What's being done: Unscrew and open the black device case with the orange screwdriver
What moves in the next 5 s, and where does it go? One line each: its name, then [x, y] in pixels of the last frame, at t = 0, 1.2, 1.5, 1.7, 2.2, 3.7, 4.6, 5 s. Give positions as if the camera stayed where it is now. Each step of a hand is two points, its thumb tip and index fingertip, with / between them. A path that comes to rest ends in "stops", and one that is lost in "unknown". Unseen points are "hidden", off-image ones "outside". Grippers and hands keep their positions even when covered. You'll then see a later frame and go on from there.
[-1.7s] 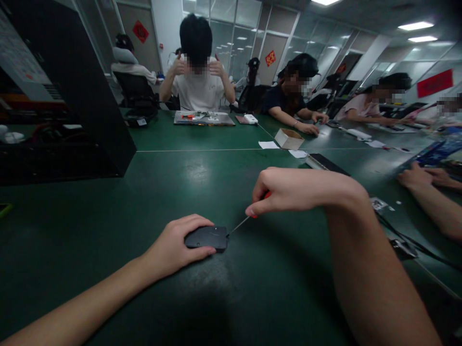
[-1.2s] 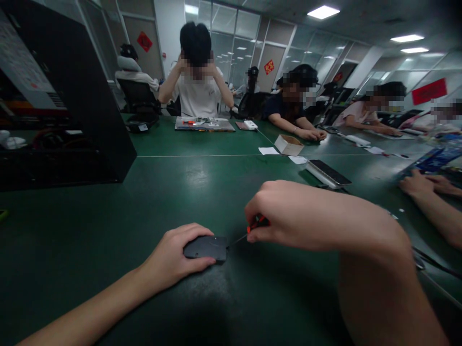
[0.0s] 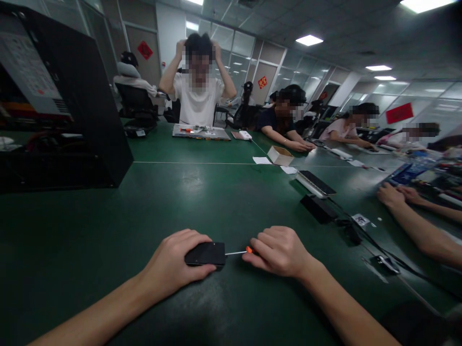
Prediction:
orange and black screwdriver: [251, 251] [239, 246] [239, 251] [243, 247] [227, 247] [249, 254] [229, 260] [224, 264]
black device case with green circuit board: [205, 256] [206, 244] [204, 245] [203, 243] [200, 240] [205, 248] stops
black case lid: [205, 253] [205, 241] [203, 241] [202, 239] [200, 236] [204, 245] stops
left hand: [211, 264]/[212, 245] [208, 254]/[209, 234] [207, 253]/[207, 232] [207, 248]/[205, 228] [204, 245]/[203, 225] [207, 261]/[212, 238] stops
right hand: [245, 251]/[258, 249] [233, 249]/[239, 257] [235, 257]/[229, 253] [240, 250]/[235, 248] [231, 261]/[215, 245] [248, 257]/[240, 254] [228, 269]/[218, 241] [230, 268]/[222, 264]

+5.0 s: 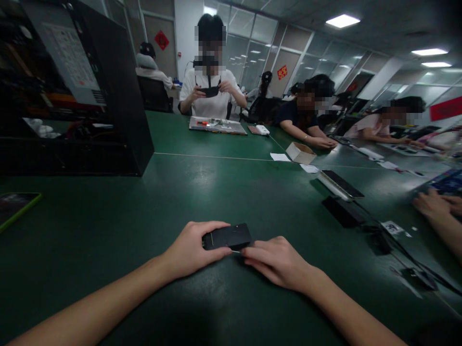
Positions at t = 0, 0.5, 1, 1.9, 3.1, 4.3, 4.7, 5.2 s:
orange and black screwdriver: [247, 257] [249, 258] [253, 226] [244, 235] stops
black device case with green circuit board: [227, 239] [227, 239] [224, 239] [225, 244] [371, 248] [379, 254] stops
black case lid: [226, 235] [223, 228] [204, 211] [196, 206] [204, 209] [213, 221] [217, 218] [219, 223]
left hand: [229, 251]/[233, 228] [225, 235]/[228, 220] [205, 204]/[204, 205] [195, 200]/[198, 189] [203, 208]/[204, 208] [207, 221]/[213, 221] [206, 221]/[217, 218] [208, 224]/[217, 213]
right hand: [249, 260]/[240, 256] [249, 263]/[240, 255] [256, 234]/[249, 222] [229, 259]/[224, 232] [369, 249]/[374, 240] [221, 223]/[209, 219] [223, 223]/[213, 223] [227, 216]/[223, 234]

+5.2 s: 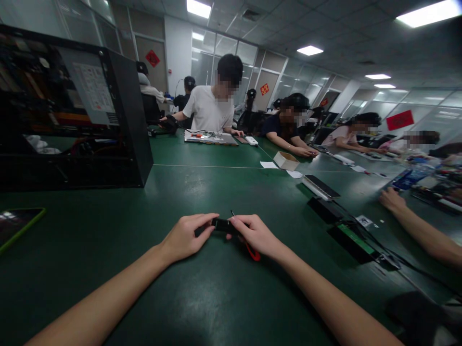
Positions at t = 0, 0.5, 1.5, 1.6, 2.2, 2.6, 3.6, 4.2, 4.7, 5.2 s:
black case lid: [222, 226] [285, 218] [358, 230] [359, 229] [356, 231] [356, 232] stops
black device case: [325, 210] [325, 210] [325, 210] [325, 210] [325, 210] [325, 210] [325, 210] [322, 206] [224, 232] [217, 225]
left hand: [213, 227]/[220, 216] [216, 229]/[222, 225] [217, 232]/[222, 233] [217, 233]/[223, 233] [217, 232]/[222, 233] [217, 233]/[222, 234] [217, 231]/[223, 227] [217, 232]/[216, 241] [218, 237]/[221, 215] [212, 217]/[211, 201]
right hand: [230, 218]/[227, 236] [285, 226]/[276, 216] [352, 231]/[348, 231] [357, 221]/[351, 222] [344, 213]/[345, 225] [336, 214]/[342, 226] [330, 213]/[327, 217] [320, 208]/[325, 208] [229, 246]/[229, 238] [244, 241]/[237, 223]

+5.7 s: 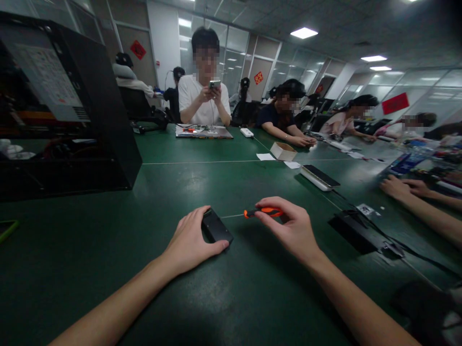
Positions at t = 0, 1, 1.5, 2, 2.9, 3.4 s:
orange and black screwdriver: [251, 212] [234, 207] [237, 200] [238, 212] [224, 203] [223, 203]
right hand: [258, 213]/[259, 207] [227, 204]/[231, 202] [228, 190]/[233, 190] [236, 210]/[214, 201] [220, 196]/[215, 195] [221, 195]/[214, 197]

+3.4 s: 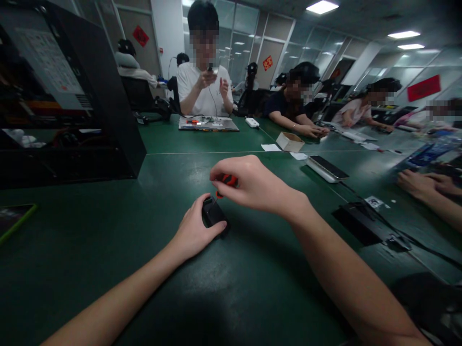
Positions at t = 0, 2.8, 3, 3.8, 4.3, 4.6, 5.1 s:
orange and black screwdriver: [221, 190] hidden [202, 195] [220, 180] [216, 185] [213, 198] [216, 203]
right hand: [219, 183]/[212, 184] [180, 218]/[172, 221] [191, 199]/[186, 201] [213, 165]/[220, 166] [206, 172]/[211, 169] [212, 200]/[195, 204] [217, 207]/[207, 207]

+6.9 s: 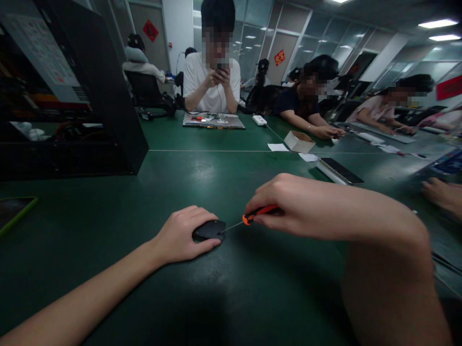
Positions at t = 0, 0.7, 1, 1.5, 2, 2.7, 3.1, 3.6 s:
right hand: [258, 220]/[251, 228] [262, 217]/[254, 224] [261, 217]/[253, 223] [263, 217]/[254, 223] [264, 216]/[254, 222] [244, 213]/[258, 217] [247, 230]/[254, 229] [251, 225]/[255, 228]

